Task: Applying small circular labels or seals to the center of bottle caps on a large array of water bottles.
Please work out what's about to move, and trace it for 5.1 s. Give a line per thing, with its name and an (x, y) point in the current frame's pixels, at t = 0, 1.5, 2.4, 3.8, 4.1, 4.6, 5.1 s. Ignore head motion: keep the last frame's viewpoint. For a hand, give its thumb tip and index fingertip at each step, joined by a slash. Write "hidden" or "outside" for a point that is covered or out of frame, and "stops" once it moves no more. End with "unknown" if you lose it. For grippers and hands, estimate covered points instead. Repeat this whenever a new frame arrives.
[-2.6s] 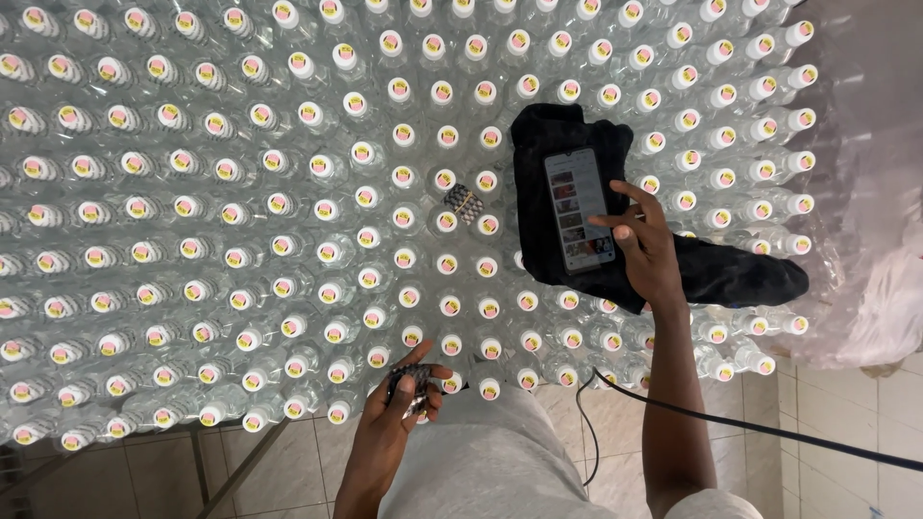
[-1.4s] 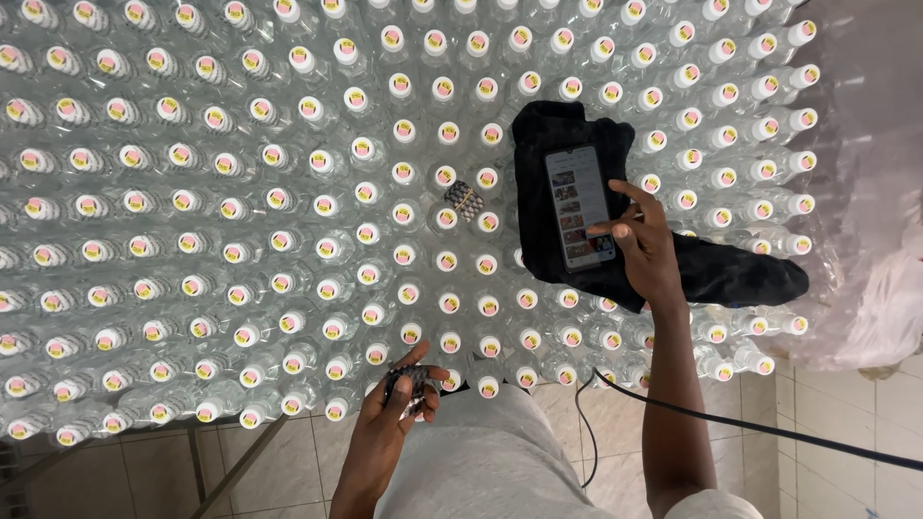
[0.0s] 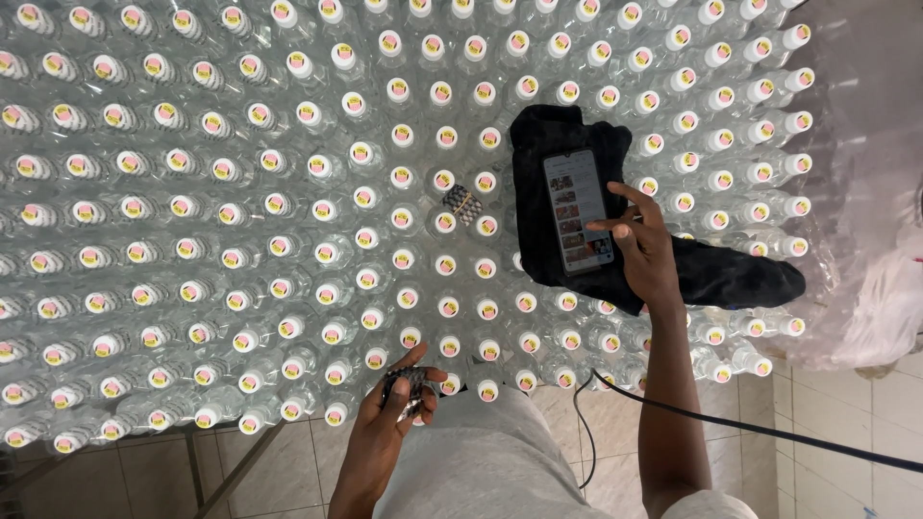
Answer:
stack of shiny patterned cap seals: (407, 389) (408, 390) (413, 387) (411, 388) (411, 388) (409, 390) (386, 438)
left hand: (404, 379)/(420, 347) (403, 380)/(420, 348) (412, 377)/(429, 346) (409, 378)/(426, 345) (407, 378)/(425, 346) (405, 379)/(422, 345) (382, 429)/(414, 382)
right hand: (619, 227)/(589, 222) (612, 227)/(593, 204) (625, 237)/(610, 215) (629, 236)/(602, 229) (631, 240)/(600, 242) (619, 250)/(601, 244) (420, 467)/(409, 423)

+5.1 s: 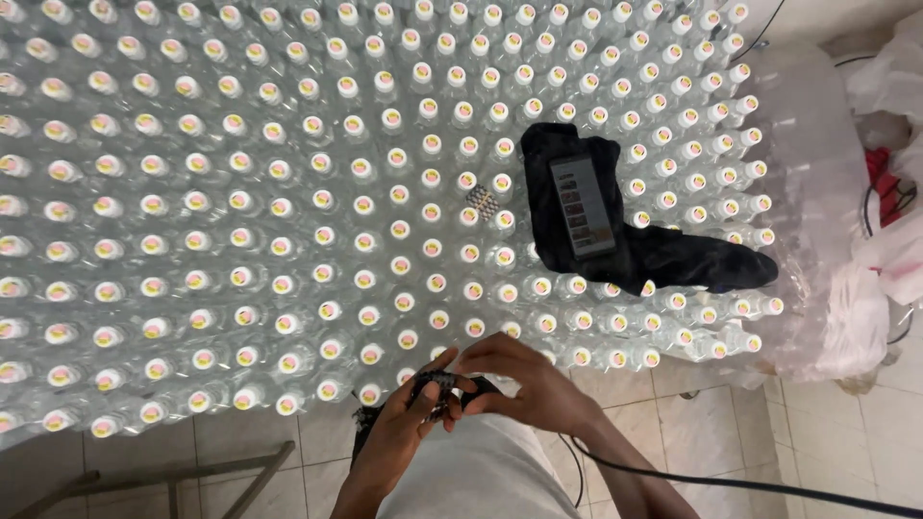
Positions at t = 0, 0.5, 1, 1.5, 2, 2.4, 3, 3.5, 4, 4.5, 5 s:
stack of shiny patterned cap seals: (434, 391) (336, 469) (375, 413) (408, 383) (389, 407) (269, 480) (189, 494) (181, 492) (187, 481) (233, 483) (254, 481)
left hand: (432, 380)/(452, 350) (339, 460)/(373, 457) (364, 400)/(385, 365) (403, 365)/(414, 338) (388, 391)/(417, 377) (259, 477)/(310, 454) (170, 487)/(218, 446) (163, 484)/(208, 441) (169, 474)/(213, 432) (232, 476)/(276, 468) (258, 468)/(301, 452)
right hand: (470, 410)/(458, 372) (342, 474)/(328, 450) (589, 190)/(605, 150) (597, 196)/(591, 176) (391, 422)/(375, 391) (287, 466)/(269, 452) (234, 411)/(225, 396) (235, 419)/(228, 400) (249, 408)/(232, 390) (235, 490)/(218, 471) (265, 473)/(251, 454)

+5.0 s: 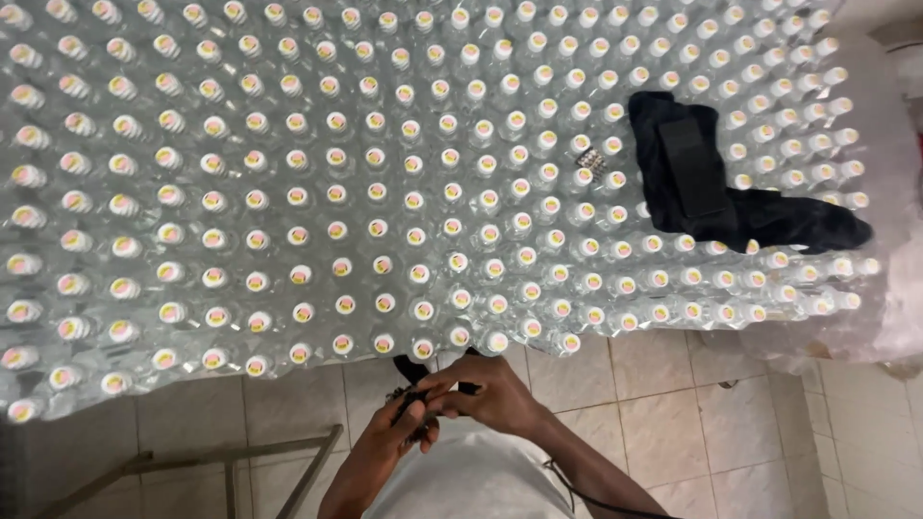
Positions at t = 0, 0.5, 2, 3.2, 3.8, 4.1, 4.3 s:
stack of shiny patterned cap seals: (417, 409) (397, 416) (413, 388) (386, 389) (394, 396) stops
left hand: (418, 398)/(443, 390) (399, 405)/(417, 373) (415, 375)/(437, 353) (374, 378)/(400, 348) (380, 384)/(410, 349) (378, 385)/(407, 349) (388, 384)/(414, 349)
right hand: (433, 398)/(421, 380) (426, 306)/(419, 290) (426, 371)/(414, 347) (434, 286)/(426, 263) (425, 288)/(416, 263) stops

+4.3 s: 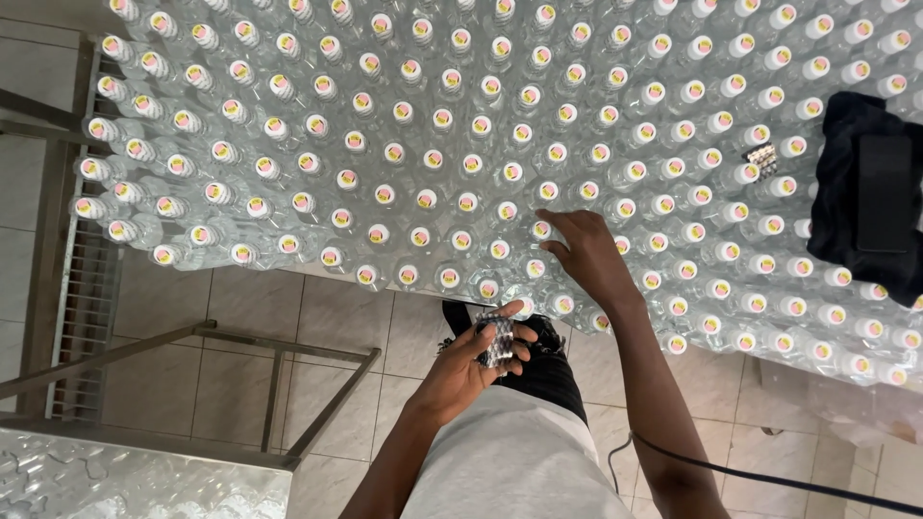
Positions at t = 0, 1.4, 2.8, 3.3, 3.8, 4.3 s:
stack of shiny patterned cap seals: (495, 340) (483, 350) (513, 357) (510, 356) (519, 353) (528, 356)
left hand: (489, 327)/(517, 303) (485, 340)/(502, 322) (517, 349)/(536, 335) (512, 348)/(532, 332) (522, 347)/(542, 332) (534, 349)/(553, 342)
right hand: (541, 246)/(538, 215) (521, 299)/(519, 292) (573, 300)/(574, 285) (558, 313)/(567, 301) (555, 324)/(565, 291) (552, 345)/(550, 325)

